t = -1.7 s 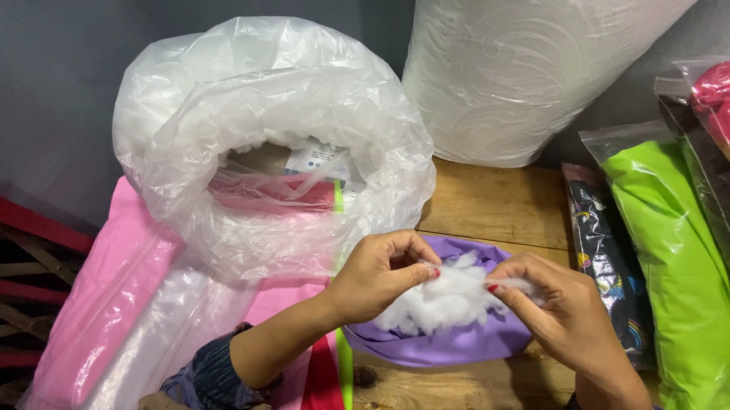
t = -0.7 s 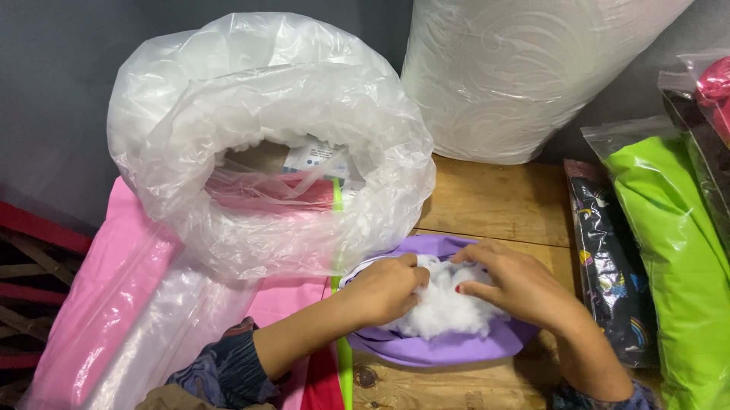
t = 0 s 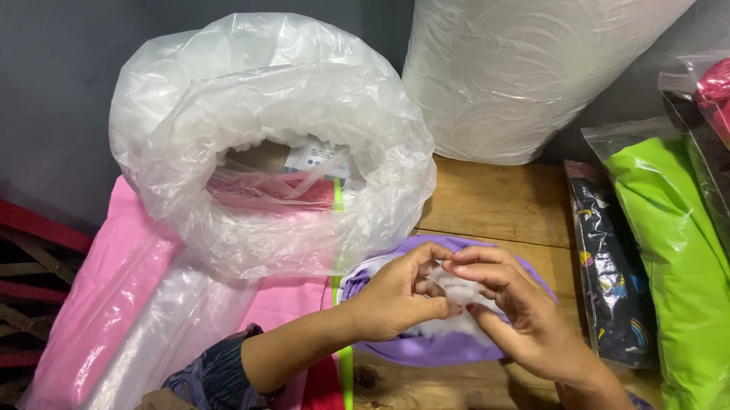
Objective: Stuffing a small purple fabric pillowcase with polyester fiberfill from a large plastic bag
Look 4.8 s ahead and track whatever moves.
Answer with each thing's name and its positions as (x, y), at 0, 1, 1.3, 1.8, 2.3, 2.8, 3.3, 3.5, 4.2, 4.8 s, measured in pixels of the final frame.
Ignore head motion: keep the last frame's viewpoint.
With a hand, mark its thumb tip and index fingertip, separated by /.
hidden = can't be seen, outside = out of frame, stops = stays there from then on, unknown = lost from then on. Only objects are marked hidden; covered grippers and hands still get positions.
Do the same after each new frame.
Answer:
small tuft of white fiberfill: (459, 289) (456, 282) (461, 284) (509, 285) (457, 287) (441, 291) hidden hidden hidden hidden
handful of white fiberfill: hidden hidden hidden hidden hidden hidden hidden hidden (304, 177) (296, 161)
left hand: (458, 311)/(457, 269) (452, 292)/(453, 279) (440, 279)/(441, 277) (418, 265)/(421, 258) (435, 318)/(431, 297) (426, 310)/(422, 280) (267, 155)/(267, 153) (253, 145)/(255, 154) (321, 213)/(329, 201) (285, 153)/(281, 128)
right hand: (472, 305)/(458, 276) (466, 295)/(461, 287) (482, 296)/(480, 296) (529, 300)/(522, 283) (476, 292)/(464, 259) (465, 319)/(444, 269) (308, 173)/(291, 146) (313, 134)/(303, 119) (318, 156)/(318, 148) (296, 153)/(297, 133)

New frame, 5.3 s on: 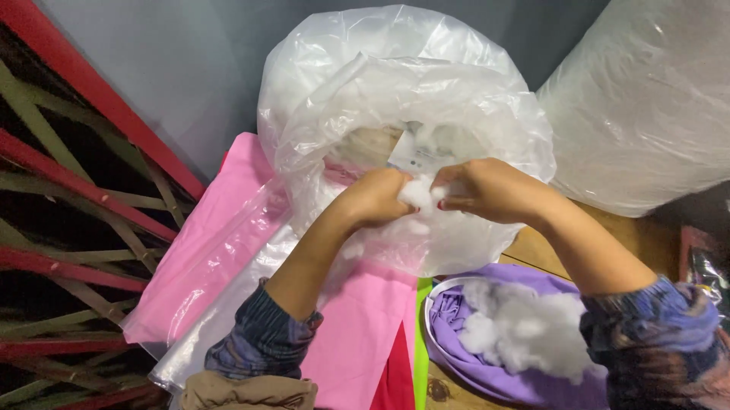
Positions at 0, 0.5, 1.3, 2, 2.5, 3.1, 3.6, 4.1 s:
handful of white fiberfill: (422, 194) (488, 218) (569, 274) (605, 306) (603, 308) (677, 353) (586, 344) (530, 329)
long clump of white fiberfill: hidden hidden hidden hidden hidden hidden (467, 261) (490, 265)
left hand: (413, 210)/(412, 194) (467, 218)/(470, 175) (575, 296)/(590, 220) (566, 287)/(573, 270) (593, 325)/(594, 300) (586, 333)/(587, 329) (573, 351)/(589, 327) (518, 303)/(543, 255)
right hand: (441, 201)/(433, 190) (530, 241)/(525, 213) (589, 292)/(596, 278) (644, 359)/(637, 329) (615, 321)/(617, 302) outside (619, 369)/(616, 321) (614, 369)/(622, 333)

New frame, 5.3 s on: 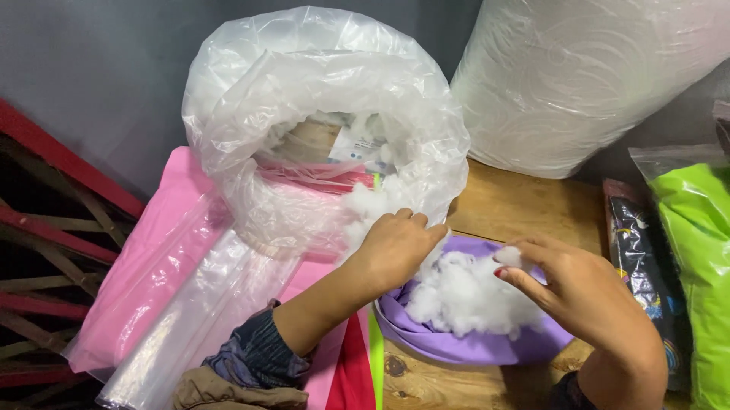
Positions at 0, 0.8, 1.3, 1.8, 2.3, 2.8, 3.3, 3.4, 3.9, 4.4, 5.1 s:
long clump of white fiberfill: (420, 253) (440, 216) (460, 236) (427, 194) (427, 210) (503, 232) (501, 219) (503, 216) (506, 240) (523, 241) (476, 263)
left hand: (407, 248)/(436, 236) (429, 214)/(428, 192) (429, 230)/(444, 223) (404, 179)/(404, 151) (413, 180)/(418, 149) (399, 180)/(407, 151) (470, 247)/(474, 217) (465, 243)/(467, 209) (466, 248)/(470, 210) (447, 238)/(466, 197) (440, 263)/(488, 208)
right hand: (501, 274)/(507, 273) (495, 259)/(505, 209) (523, 248)/(522, 239) (653, 244)/(673, 238) (474, 254)/(470, 237) (524, 242)/(526, 224) (574, 246)/(548, 232) (612, 245)/(580, 232) (567, 279)/(552, 267) (614, 281)/(612, 266) (486, 276)/(482, 245)

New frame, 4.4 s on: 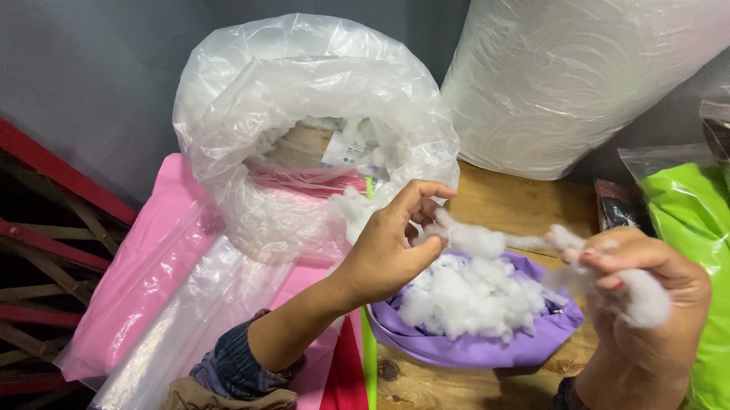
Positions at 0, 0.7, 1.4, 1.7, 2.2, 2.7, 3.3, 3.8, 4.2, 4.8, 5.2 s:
long clump of white fiberfill: (513, 243) (469, 266) (490, 277) (519, 282) (526, 297) (479, 305) (504, 292) (531, 281) (549, 275) (502, 291) (466, 296)
round clump of white fiberfill: hidden hidden hidden hidden (368, 226) (368, 226) (368, 226) (368, 226) (368, 226) (368, 226) (359, 210)
left hand: (435, 241)/(453, 200) (430, 266)/(475, 211) (467, 281)/(473, 222) (461, 282)/(472, 242) (476, 288)/(471, 284) (410, 305)/(417, 309) (493, 307)/(492, 282) (468, 272)/(474, 262) (446, 290)/(461, 292) (493, 309)/(496, 277) (412, 270)/(429, 234)
right hand: (600, 282)/(599, 266) (476, 279)/(470, 248) (492, 291)/(495, 269) (523, 296)/(545, 269) (551, 312)/(531, 289) (511, 317)/(501, 293) (487, 304)/(480, 268) (550, 285)/(540, 275) (544, 278)/(535, 266) (501, 295)/(507, 292) (505, 306)/(495, 289)

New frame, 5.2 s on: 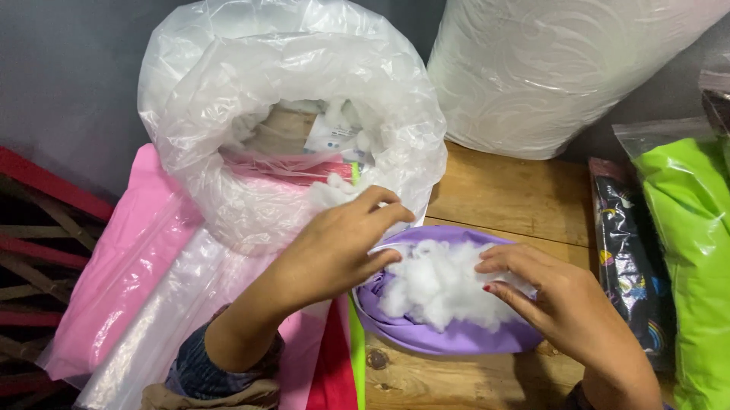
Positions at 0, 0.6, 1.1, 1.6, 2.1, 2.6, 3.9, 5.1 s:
round clump of white fiberfill: (340, 198) (349, 238) (394, 249) (449, 234) (437, 234) (448, 227) (445, 238) (465, 259)
left hand: (395, 259)/(412, 221) (347, 254)/(359, 219) (410, 285)/(411, 198) (428, 257)/(459, 205) (444, 273)/(456, 218) (421, 225)/(428, 217) (437, 236)/(419, 230) (450, 265)/(435, 268)
right hand: (492, 293)/(482, 276) (350, 295)/(337, 288) (434, 249)/(427, 243) (487, 239)/(484, 231) (469, 255)/(468, 241) (616, 269)/(619, 258) (491, 279)/(481, 247) (508, 278)/(499, 272)

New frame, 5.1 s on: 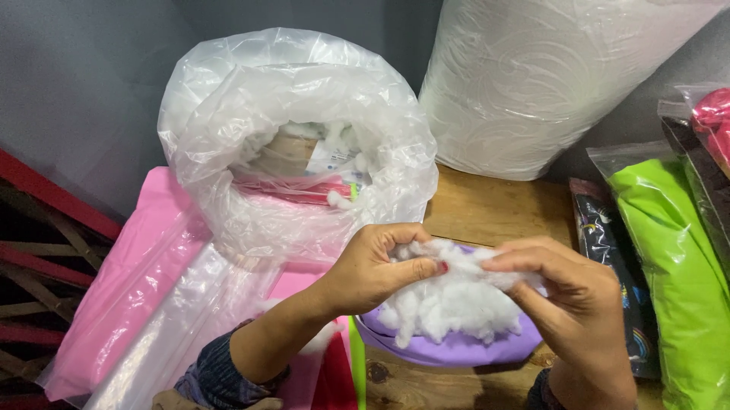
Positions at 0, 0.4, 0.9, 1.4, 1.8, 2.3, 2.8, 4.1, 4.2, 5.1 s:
round clump of white fiberfill: (459, 262) (415, 228) (457, 266) (487, 266) (566, 297) (443, 294) (430, 288) (451, 279) (450, 281) (456, 276)
left hand: (445, 267)/(432, 270) (425, 244)/(415, 213) (446, 277)/(440, 256) (435, 269)/(427, 266) (425, 273)/(426, 262) (421, 307)/(424, 304) (436, 263)/(441, 238) (423, 279)/(461, 250) (423, 278)/(462, 250) (455, 288)/(470, 260)
right hand: (498, 276)/(490, 271) (595, 302)/(617, 269) (472, 283)/(469, 269) (545, 275)/(543, 274) (596, 311)/(586, 294) (439, 333)/(433, 286) (452, 334)/(438, 273) (537, 294)/(530, 276) (537, 298)/(527, 277) (488, 293)/(482, 270)

